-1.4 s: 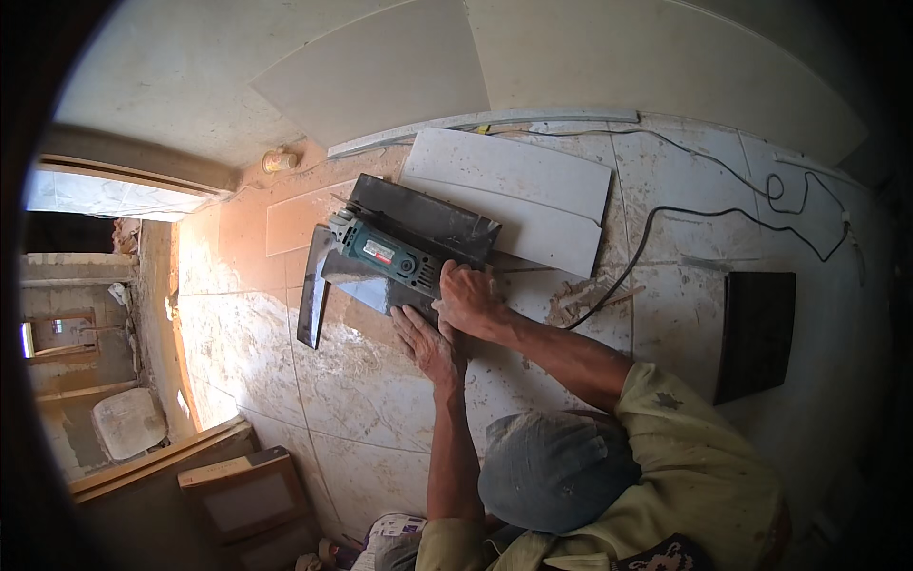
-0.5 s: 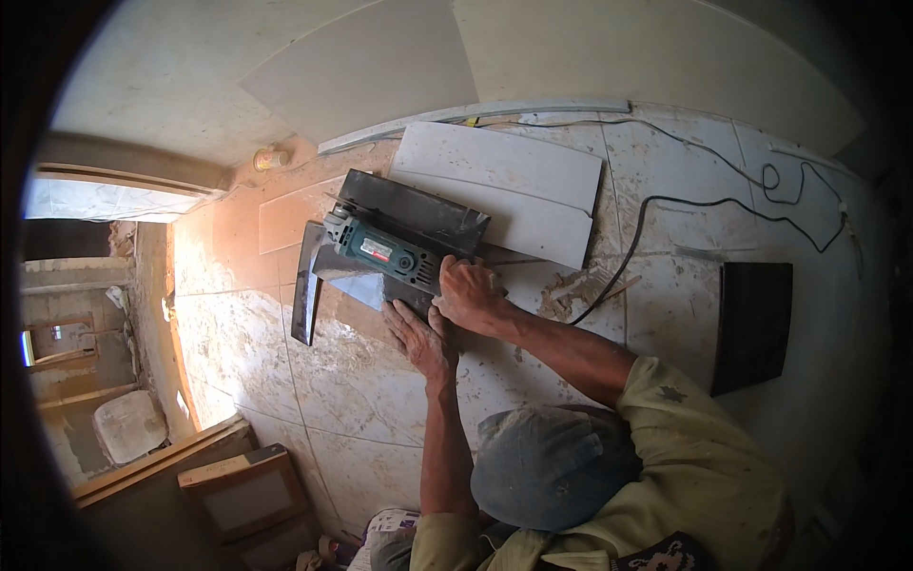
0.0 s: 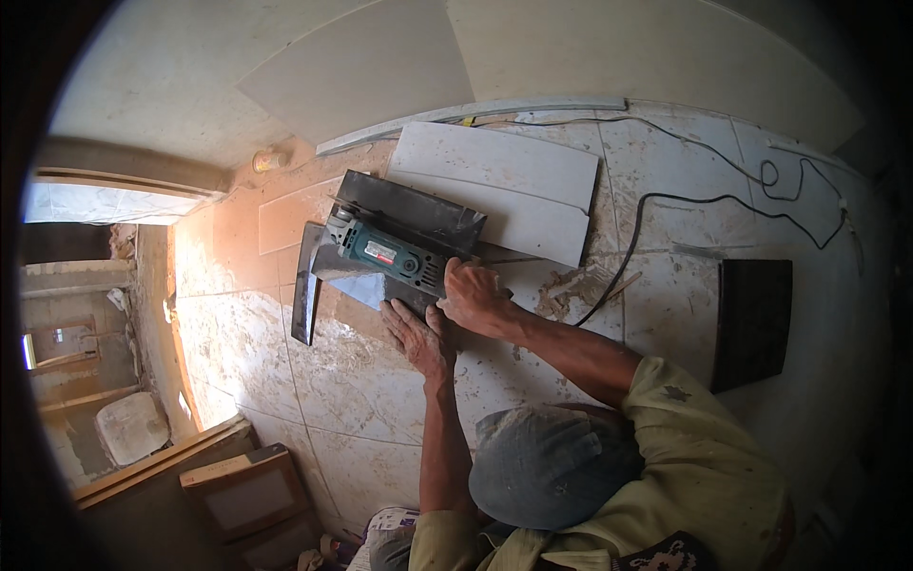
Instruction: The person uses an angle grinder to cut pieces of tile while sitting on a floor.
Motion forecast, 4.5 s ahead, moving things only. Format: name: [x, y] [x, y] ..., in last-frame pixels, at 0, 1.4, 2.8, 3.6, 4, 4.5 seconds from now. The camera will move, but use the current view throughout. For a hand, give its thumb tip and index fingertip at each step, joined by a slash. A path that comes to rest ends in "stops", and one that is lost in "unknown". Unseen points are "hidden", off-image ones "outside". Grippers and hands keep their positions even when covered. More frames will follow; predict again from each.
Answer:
teal angle grinder: [389, 254] [406, 263] [418, 270] [426, 272] [430, 274] [436, 276]
right hand: [446, 304]/[460, 279] [463, 309]/[478, 284] [477, 317]/[492, 295] [485, 323]/[500, 297] [488, 325]/[504, 297] [499, 325]/[514, 301]

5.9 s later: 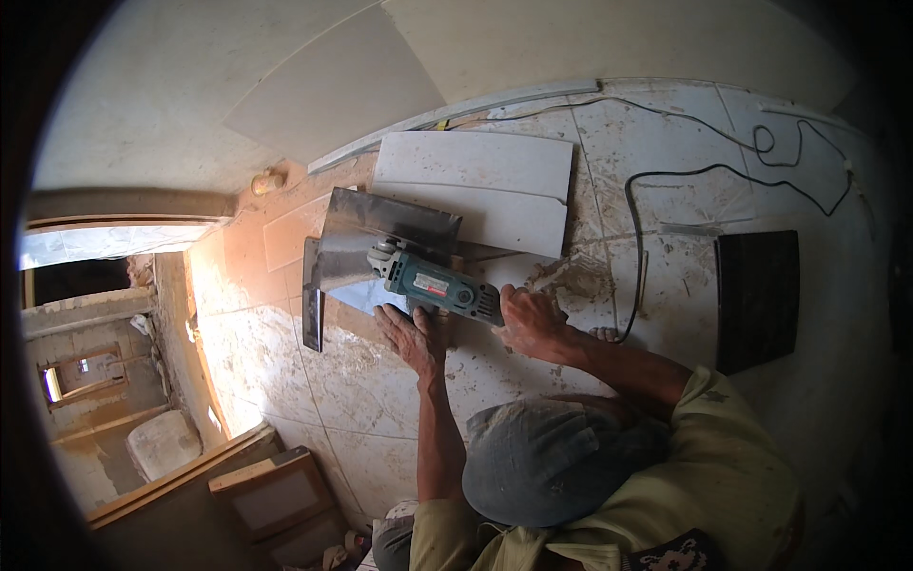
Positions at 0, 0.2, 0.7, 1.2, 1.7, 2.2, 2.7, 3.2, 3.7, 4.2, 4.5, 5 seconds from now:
teal angle grinder: [435, 285] [441, 285] [447, 287] [453, 290] [456, 293] [459, 295] [467, 296] [470, 300] [487, 303] [490, 279] [395, 246] [345, 249]
right hand: [502, 329]/[513, 304] [506, 329]/[518, 303] [514, 330]/[524, 306] [520, 334]/[530, 308] [521, 338]/[532, 304] [526, 337]/[536, 311] [535, 337]/[544, 312] [537, 343]/[545, 308] [552, 348]/[562, 316] [552, 328]/[565, 298] [461, 289]/[473, 260] [404, 279]/[413, 253]

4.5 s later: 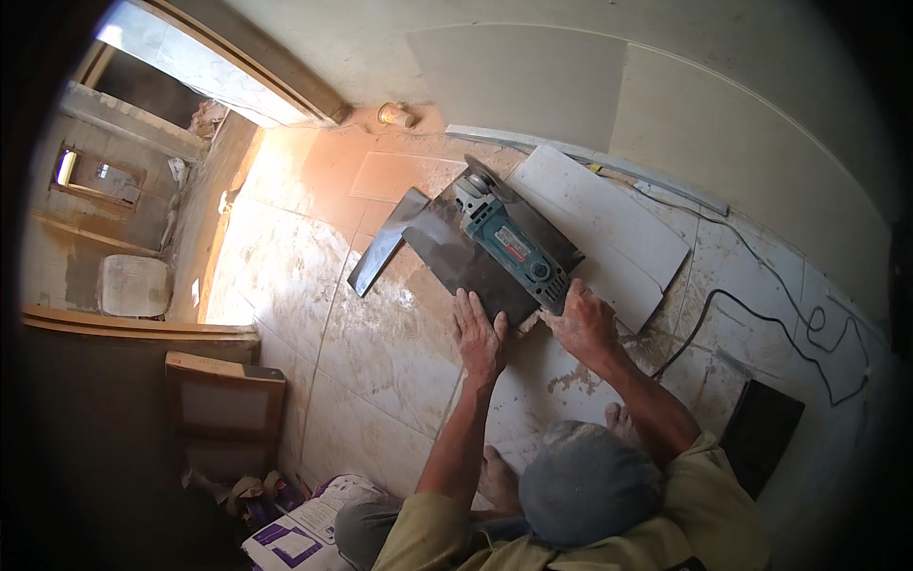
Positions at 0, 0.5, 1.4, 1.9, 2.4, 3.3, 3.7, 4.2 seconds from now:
teal angle grinder: [511, 246] [455, 220] [453, 219] [453, 221] [455, 222] [462, 227] [464, 231] [468, 234]
right hand: [547, 316]/[572, 296] [493, 278]/[515, 260] [495, 273]/[509, 260] [490, 276]/[511, 258] [499, 272]/[510, 262] [502, 282]/[517, 269] [499, 289]/[521, 272] [503, 293]/[526, 276]

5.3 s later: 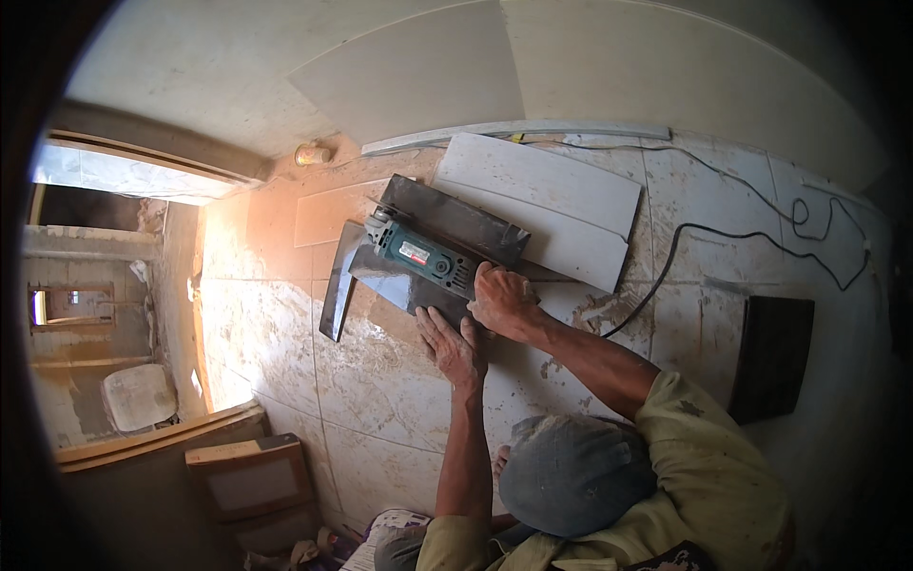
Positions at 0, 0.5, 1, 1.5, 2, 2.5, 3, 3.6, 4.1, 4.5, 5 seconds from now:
teal angle grinder: [421, 256] [423, 258] [430, 260] [437, 264] [441, 268] [448, 272] [454, 276] [462, 280] [471, 286] [477, 290] [483, 295]
right hand: [472, 302]/[490, 279] [484, 301]/[492, 286] [486, 307]/[497, 290] [491, 311]/[504, 292] [497, 317]/[512, 295] [503, 322]/[518, 300] [508, 328]/[525, 304] [517, 334]/[534, 311] [524, 340]/[543, 312] [529, 343]/[549, 317] [539, 347]/[557, 318]

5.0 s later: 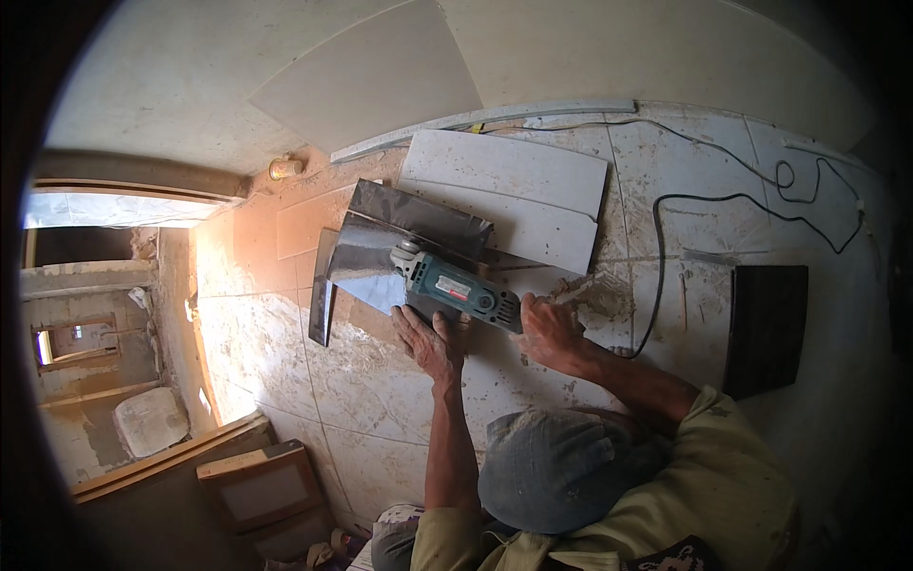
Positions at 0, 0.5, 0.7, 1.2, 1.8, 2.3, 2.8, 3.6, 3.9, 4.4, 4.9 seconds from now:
teal angle grinder: [456, 288] [465, 292] [467, 292] [475, 297] [482, 301] [487, 304] [490, 306] [492, 316] [530, 287] [595, 242] [586, 226]
wide black tile: [397, 274] [399, 272] [400, 272] [399, 272] [401, 273] [400, 273] [403, 273] [413, 269] [403, 270] [405, 280] [384, 434]
left hand: [440, 314]/[403, 306] [441, 315]/[403, 307] [441, 315]/[404, 306] [439, 315]/[403, 306] [439, 316]/[403, 306] [446, 315]/[402, 308] [441, 315]/[404, 307] [419, 314]/[386, 314] [369, 276]/[338, 296] [329, 302]/[336, 298] [340, 463]/[341, 451]
right hand: [517, 335]/[533, 305] [528, 342]/[540, 312] [531, 341]/[543, 313] [539, 347]/[550, 317] [546, 349]/[556, 320] [550, 353]/[561, 322] [552, 354]/[563, 324] [557, 363]/[565, 334] [582, 348]/[596, 324] [628, 311]/[644, 292] [617, 297]/[633, 275]

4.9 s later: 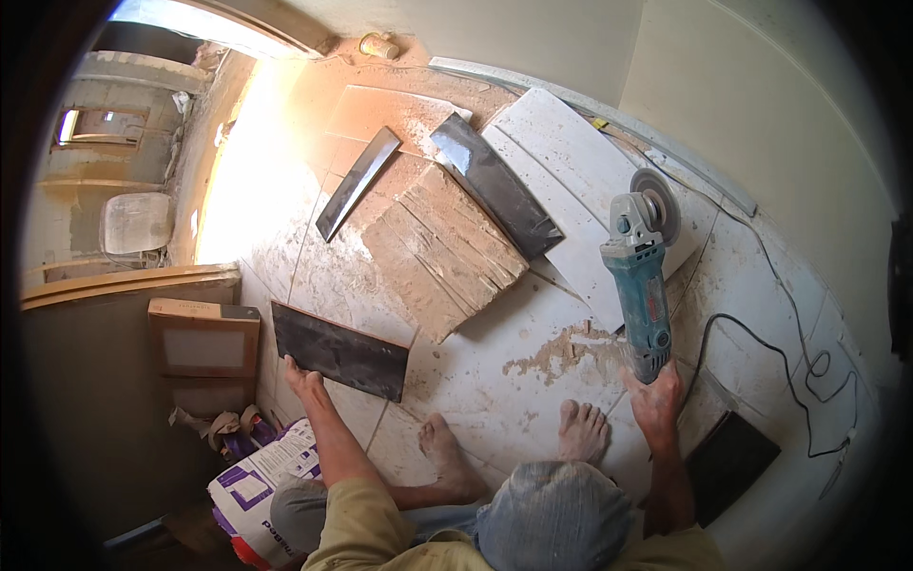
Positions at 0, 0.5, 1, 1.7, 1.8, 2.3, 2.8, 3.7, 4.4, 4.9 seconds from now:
teal angle grinder: [642, 285] [657, 264] [651, 253] [640, 258] [652, 258] [663, 259] [634, 257] [507, 229] [466, 232] [478, 236]
wide black tile: [341, 351] [366, 345] [367, 336] stops
narrow black tile strip: [496, 187] [496, 187] [496, 187] [496, 198] [502, 196] [432, 162] [440, 229] [460, 229] [459, 231] [473, 235]
left hand: [286, 354]/[294, 342] [315, 312]/[319, 310] [318, 292]/[317, 299] [452, 162]/[458, 133] [455, 157]/[447, 140] [365, 158]/[361, 147] [440, 278]/[443, 281] [496, 303]/[473, 262] [496, 323]/[476, 275] [506, 327]/[489, 278]
right hand: [625, 370]/[651, 359] [637, 360]/[665, 346] [628, 354]/[652, 334] [620, 349]/[645, 330] [629, 350]/[654, 334] [638, 357]/[662, 340] [616, 356]/[643, 345] [532, 317]/[566, 302] [497, 316]/[526, 301] [498, 313]/[530, 299]

